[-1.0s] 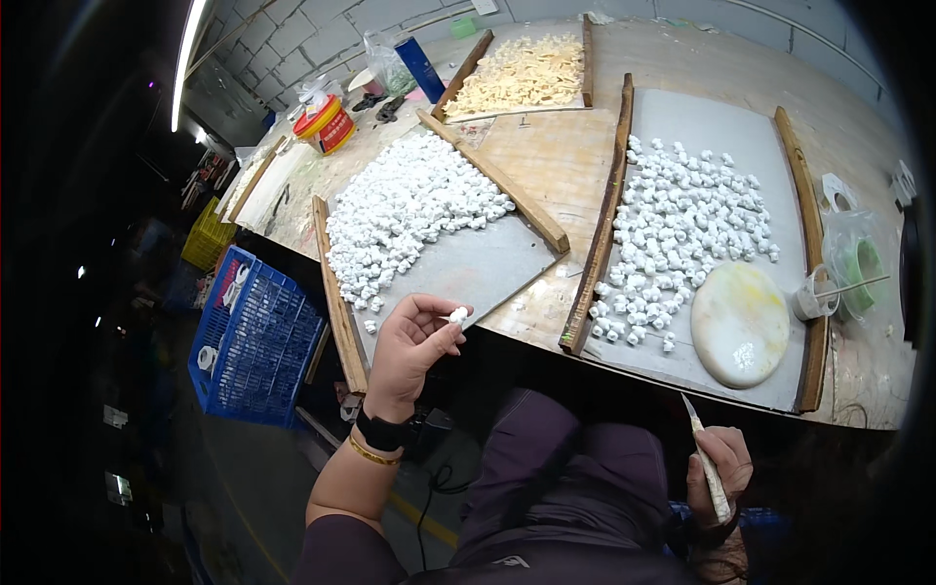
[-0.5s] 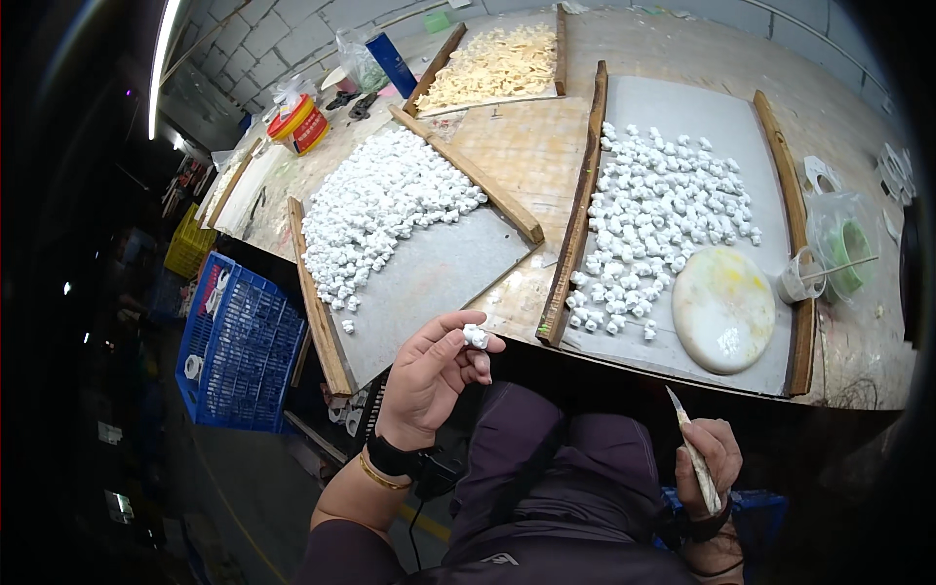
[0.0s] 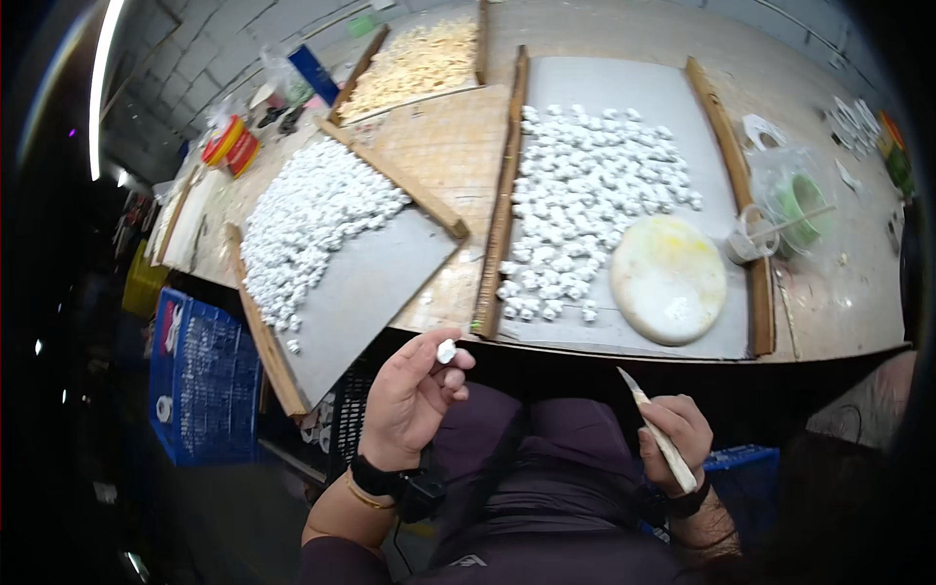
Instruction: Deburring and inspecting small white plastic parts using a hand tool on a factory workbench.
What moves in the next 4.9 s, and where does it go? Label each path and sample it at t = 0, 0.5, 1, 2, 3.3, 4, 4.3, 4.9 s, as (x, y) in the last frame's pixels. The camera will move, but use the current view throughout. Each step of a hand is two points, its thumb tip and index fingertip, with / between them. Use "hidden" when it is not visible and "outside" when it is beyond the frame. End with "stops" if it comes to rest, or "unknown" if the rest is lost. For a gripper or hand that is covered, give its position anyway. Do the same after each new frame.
small white plastic part: (446, 351) (559, 403) (561, 388) (597, 371) (597, 375) stops
deburring knife with white wrapped handle: (657, 430) (714, 374) (702, 375) (674, 416) (661, 427) (653, 427) stops
left hand: (427, 349)/(453, 329) (556, 410)/(569, 387) (559, 395)/(568, 369) (589, 380)/(596, 357) (588, 384)/(593, 361) stops
right hand: (641, 429)/(647, 408) (699, 364)/(706, 344) (687, 364)/(693, 345) (656, 425)/(661, 398) (644, 433)/(647, 410) (640, 429)/(640, 409) stops

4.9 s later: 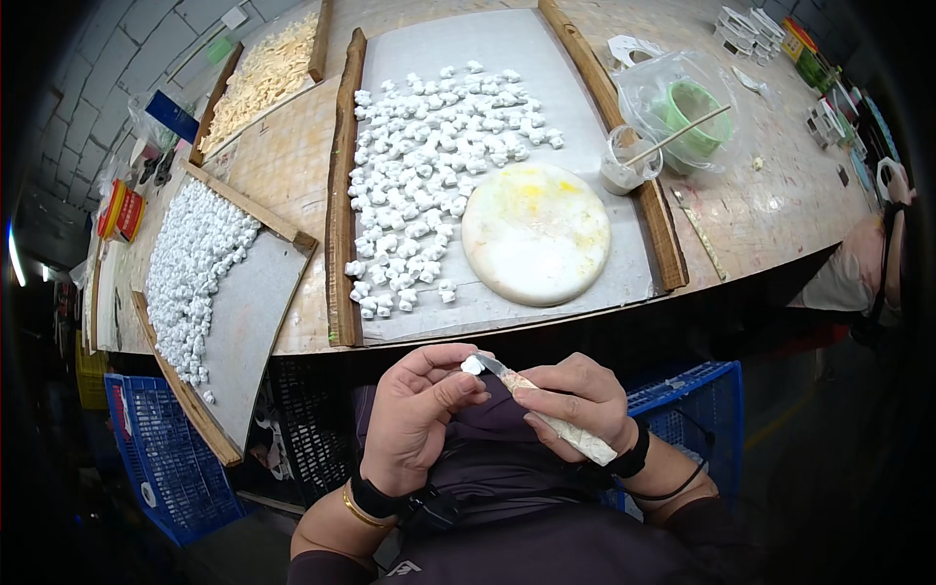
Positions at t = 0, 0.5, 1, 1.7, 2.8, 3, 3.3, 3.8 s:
small white plastic part: (472, 366) (466, 362) (474, 364) (470, 362) (408, 296) (357, 217) hidden hidden
deburring knife with white wrapped handle: (547, 409) (554, 396) (542, 402) (566, 389) (598, 372) (601, 374) (614, 372) (605, 350)
left hand: (466, 376)/(468, 349) (465, 375)/(462, 346) (468, 378)/(469, 351) (467, 377)/(467, 348) (411, 314)/(403, 280) (357, 231)/(354, 205) (347, 169)/(336, 152) (365, 382)/(372, 360)
right hand: (534, 409)/(522, 395) (540, 405)/(536, 382) (530, 403)/(521, 385) (545, 395)/(544, 365) (586, 369)/(574, 352) (586, 373)/(580, 353) (598, 372)/(594, 352) (597, 352)/(594, 339)

